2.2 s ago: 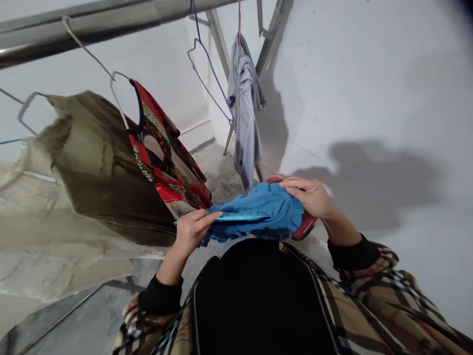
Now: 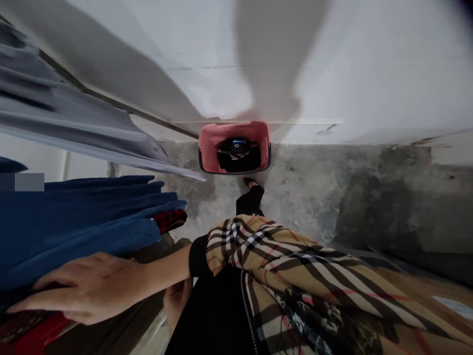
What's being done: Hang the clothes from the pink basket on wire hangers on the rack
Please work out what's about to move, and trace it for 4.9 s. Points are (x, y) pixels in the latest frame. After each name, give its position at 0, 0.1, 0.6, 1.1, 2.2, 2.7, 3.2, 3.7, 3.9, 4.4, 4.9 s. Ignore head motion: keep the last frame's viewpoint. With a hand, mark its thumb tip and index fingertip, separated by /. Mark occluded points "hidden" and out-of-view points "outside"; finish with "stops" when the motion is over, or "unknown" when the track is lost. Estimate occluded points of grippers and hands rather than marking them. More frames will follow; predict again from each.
blue ruffled top: (74, 225) (78, 223) (93, 218) (156, 169) stops
black top with white lace collar: (240, 162) (240, 162) (240, 162) (240, 162) (240, 162) (241, 166) (243, 170) (245, 177) (242, 197) (229, 198) (213, 198)
right hand: (65, 275)/(18, 311) (75, 270)/(33, 301) (101, 268)/(78, 282) (213, 184)/(204, 180) (236, 164)/(237, 163) unknown

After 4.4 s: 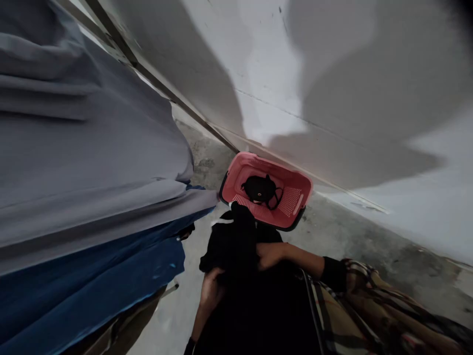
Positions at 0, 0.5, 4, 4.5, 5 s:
black top with white lace collar: (236, 245) (221, 245) (257, 308) (269, 298) (258, 283)

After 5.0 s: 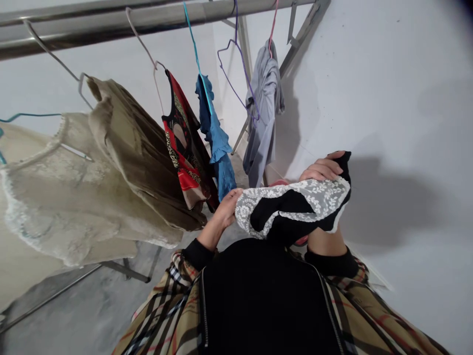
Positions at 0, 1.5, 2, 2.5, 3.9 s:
black top with white lace collar: (294, 207) (232, 230) (221, 233) (220, 219) (253, 221)
purple wire hanger: (236, 67) (236, 67) (229, 52) hidden (285, 214)
left hand: (245, 191)/(244, 192) (233, 216)/(234, 222) (226, 218)/(222, 227) (214, 212)/(216, 207) (240, 219)/(245, 209)
right hand: (333, 163)/(348, 152) (259, 135)/(257, 122) (240, 70)/(236, 80) unknown

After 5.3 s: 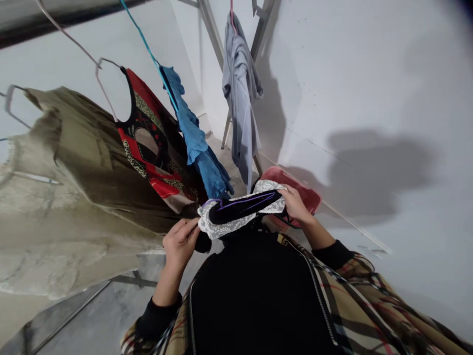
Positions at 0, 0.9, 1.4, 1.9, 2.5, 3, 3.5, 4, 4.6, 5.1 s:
black top with white lace collar: (240, 212) (240, 216) (244, 214) (253, 217) (260, 218) (261, 217) (243, 218) (260, 211) (267, 181) (248, 181)
purple wire hanger: (248, 201) (243, 208) (253, 205) (250, 205) (248, 198) (238, 200) (224, 204) (246, 191) (247, 136) (239, 150)
left hand: (200, 225)/(203, 219) (208, 221)/(212, 219) (188, 214)/(192, 209) (223, 213)/(217, 205) (221, 206)/(219, 196) (247, 218)/(250, 204) (265, 220)/(264, 205) (242, 214)/(242, 205) (223, 232)/(223, 225) (220, 233)/(222, 227)
right hand: (278, 189)/(272, 189) (270, 205)/(268, 204) (283, 201)/(275, 198) (284, 210)/(276, 205) (297, 208)/(303, 220) (292, 209)/(296, 220) (273, 216)/(271, 215) (296, 202)/(296, 204) (296, 151)/(289, 147) (271, 149)/(265, 144)

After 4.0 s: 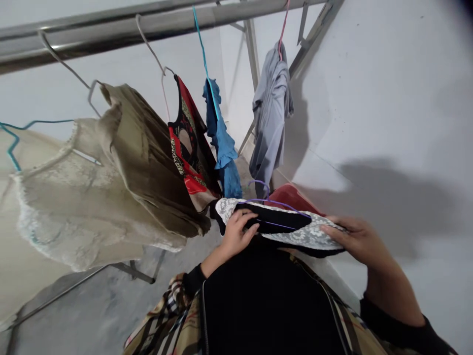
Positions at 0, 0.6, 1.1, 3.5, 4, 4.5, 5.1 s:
black top with white lace collar: (279, 227) (295, 199) (273, 194) (242, 127) stops
purple wire hanger: (268, 204) (281, 151) (268, 163) (230, 63) stops
left hand: (258, 226)/(259, 217) (235, 240)/(236, 233) (232, 240)/(233, 235) unknown
right hand: (319, 226)/(317, 228) (327, 175)/(320, 169) (300, 167)/(293, 161) (220, 251)/(215, 253) (238, 252)/(232, 252) (233, 254)/(229, 254) (193, 265)/(191, 261)

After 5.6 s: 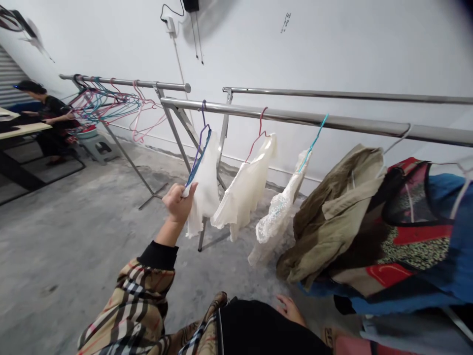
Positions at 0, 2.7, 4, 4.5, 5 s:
white top with blue collar: (203, 187) outside outside outside hidden
cream sheer top: (244, 189) (262, 207) hidden hidden outside
cream lace top: (279, 215) (279, 215) (279, 215) (297, 207) (292, 211)
dark purple wire hanger: (204, 138) (242, 150) stops
red wire hanger: (259, 137) (281, 145) (297, 139) stops
left hand: (198, 185)/(185, 196) (281, 207)/(265, 206) (343, 278)/(330, 253) (342, 209)/(324, 194) (325, 225)/(311, 220)

